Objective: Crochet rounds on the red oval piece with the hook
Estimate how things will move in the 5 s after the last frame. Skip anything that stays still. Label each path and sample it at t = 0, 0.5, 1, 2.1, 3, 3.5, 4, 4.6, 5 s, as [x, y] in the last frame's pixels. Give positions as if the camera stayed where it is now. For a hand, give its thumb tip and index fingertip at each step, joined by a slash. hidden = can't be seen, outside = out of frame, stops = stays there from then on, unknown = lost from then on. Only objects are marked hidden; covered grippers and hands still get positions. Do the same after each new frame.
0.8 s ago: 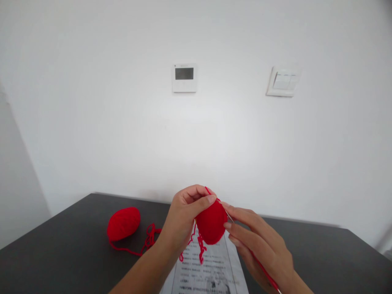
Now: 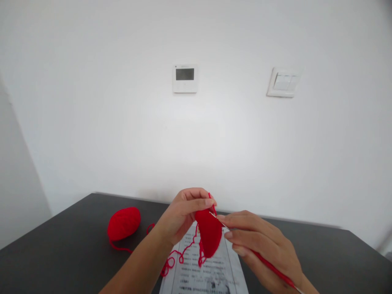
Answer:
red oval crochet piece: [209, 233] [212, 244] [207, 239] [189, 233] [184, 234] [194, 235] [205, 238] [206, 239] [206, 243]
red-handled metal crochet hook: [273, 267] [275, 275] [271, 264] [281, 277] [285, 276] [283, 258] [269, 261] [281, 246] [283, 245]
left hand: [216, 202]/[214, 207] [217, 211]/[217, 213] [220, 222]/[227, 201] [204, 229]/[219, 213] [200, 233]/[215, 220] [210, 232]/[216, 218] [217, 225]/[221, 206] [215, 218]/[219, 210] [213, 219]/[218, 213]
right hand: [239, 243]/[225, 241] [239, 242]/[229, 239] [234, 237]/[224, 237] [242, 258]/[226, 253] [242, 266]/[227, 262] [241, 247]/[233, 246] [234, 236]/[225, 235] [245, 232]/[234, 234] [246, 233]/[236, 236]

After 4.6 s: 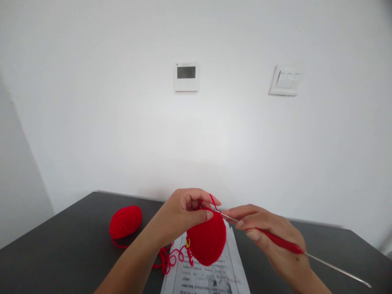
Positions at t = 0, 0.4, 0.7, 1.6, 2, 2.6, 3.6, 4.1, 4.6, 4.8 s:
red oval crochet piece: [207, 237] [207, 240] [208, 240] [213, 227] [213, 224] [219, 228] [219, 217] [212, 211] [206, 215] [205, 218]
red-handled metal crochet hook: [283, 243] [285, 243] [285, 244] [274, 248] [259, 259] [259, 250] [254, 249] [258, 246] [269, 237] [274, 237]
left hand: [216, 216]/[221, 208] [215, 217]/[219, 211] [214, 217]/[220, 209] [208, 209]/[220, 212] [208, 207]/[216, 214] [217, 210]/[224, 196] [221, 204]/[222, 189] [209, 197]/[219, 195] [209, 201]/[216, 198] [209, 203]/[215, 200]
right hand: [247, 230]/[236, 232] [248, 231]/[238, 234] [246, 231]/[237, 233] [237, 227]/[228, 229] [226, 228]/[217, 226] [230, 228]/[223, 224] [231, 219]/[224, 215] [230, 221]/[222, 218] [237, 220]/[226, 220] [239, 223]/[228, 221]

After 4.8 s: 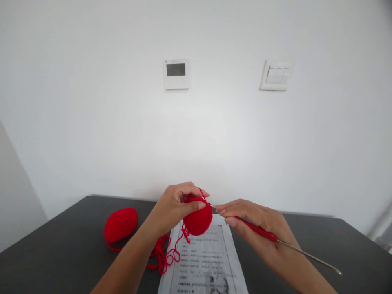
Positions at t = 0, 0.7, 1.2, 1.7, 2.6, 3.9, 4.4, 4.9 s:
red oval crochet piece: [198, 217] [201, 232] [202, 227] [211, 229] [207, 225] [204, 231] [188, 222] [185, 222]
red-handled metal crochet hook: [263, 233] [260, 249] [264, 242] [254, 240] [243, 247] [256, 242] [263, 244] [267, 252]
left hand: [202, 202]/[208, 199] [211, 219]/[211, 209] [208, 208]/[215, 200] [212, 209]/[215, 187] [214, 207]/[214, 185] [216, 216]/[219, 193] [202, 212]/[212, 193] [198, 217]/[212, 201]
right hand: [230, 221]/[219, 219] [226, 232]/[215, 230] [228, 225]/[218, 226] [225, 217]/[216, 216] [218, 218]/[212, 215] [223, 224]/[215, 219] [228, 225]/[219, 222] [229, 232]/[220, 231]

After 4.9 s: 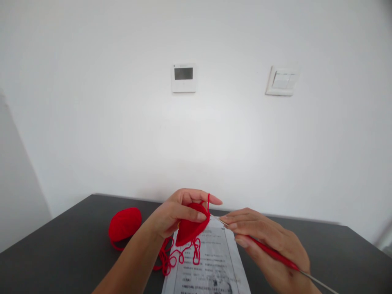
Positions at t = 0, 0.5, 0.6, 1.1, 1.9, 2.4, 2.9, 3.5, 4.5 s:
red oval crochet piece: [192, 224] [190, 223] [191, 225] [208, 235] [213, 233] [209, 233] [208, 238] [211, 234] [217, 229]
red-handled metal crochet hook: [277, 256] [283, 250] [283, 245] [268, 261] [267, 257] [271, 254] [281, 241] [281, 251] [264, 256]
left hand: [206, 219]/[218, 203] [203, 222]/[215, 208] [205, 224]/[217, 210] [220, 221]/[222, 208] [221, 214]/[221, 200] [219, 214]/[219, 201] [217, 219]/[222, 207] [213, 213]/[219, 201] [220, 213]/[223, 195]
right hand: [237, 235]/[229, 234] [241, 238]/[233, 237] [242, 235]/[237, 235] [234, 234]/[225, 230] [236, 230]/[226, 227] [239, 230]/[230, 231] [242, 232]/[238, 234] [241, 229]/[233, 234] [231, 227]/[224, 221]

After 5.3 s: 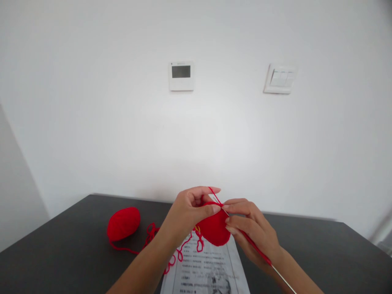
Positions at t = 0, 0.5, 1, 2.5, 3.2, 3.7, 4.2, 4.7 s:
red oval crochet piece: [214, 225] [214, 218] [206, 210] [206, 228] [209, 237] [215, 220] [206, 233] [203, 231]
red-handled metal crochet hook: [257, 249] [247, 252] [256, 240] [273, 244] [260, 249] [245, 253] [253, 255] [257, 251]
left hand: [221, 207]/[220, 192] [221, 204]/[220, 190] [207, 198]/[213, 188] [212, 208]/[214, 207] [223, 222]/[225, 191] [225, 209]/[222, 189] [221, 221]/[226, 200] [218, 221]/[224, 197]
right hand: [229, 226]/[223, 225] [226, 222]/[220, 217] [229, 218]/[224, 218] [237, 224]/[227, 225] [228, 228]/[219, 225] [224, 222]/[218, 215] [225, 229]/[217, 222] [224, 228]/[217, 224]

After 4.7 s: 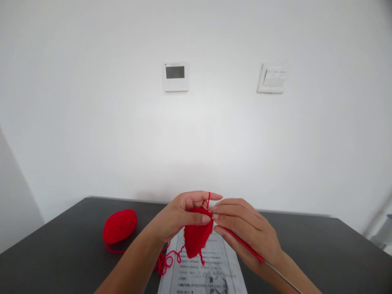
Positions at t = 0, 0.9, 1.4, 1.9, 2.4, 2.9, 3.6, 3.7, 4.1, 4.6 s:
red oval crochet piece: [198, 231] [184, 226] [183, 227] [201, 234] [206, 233] [205, 230] [207, 233] [206, 233] [204, 235] [207, 232]
red-handled metal crochet hook: [250, 249] [270, 254] [275, 246] [269, 240] [260, 244] [268, 231] [269, 226] [269, 225] [273, 229] [272, 240]
left hand: [213, 221]/[220, 197] [198, 221]/[215, 203] [195, 224]/[213, 209] [214, 219]/[215, 210] [216, 216]/[217, 196] [209, 209]/[212, 194] [211, 215]/[213, 196] [211, 215]/[213, 196] [210, 215]/[213, 198] [206, 213]/[213, 196]
right hand: [218, 227]/[211, 223] [230, 237]/[220, 238] [233, 241]/[226, 238] [230, 224]/[227, 224] [225, 224]/[217, 225] [232, 216]/[227, 218] [235, 214]/[230, 217] [236, 215]/[231, 218] [239, 220]/[233, 224] [233, 225]/[224, 228]

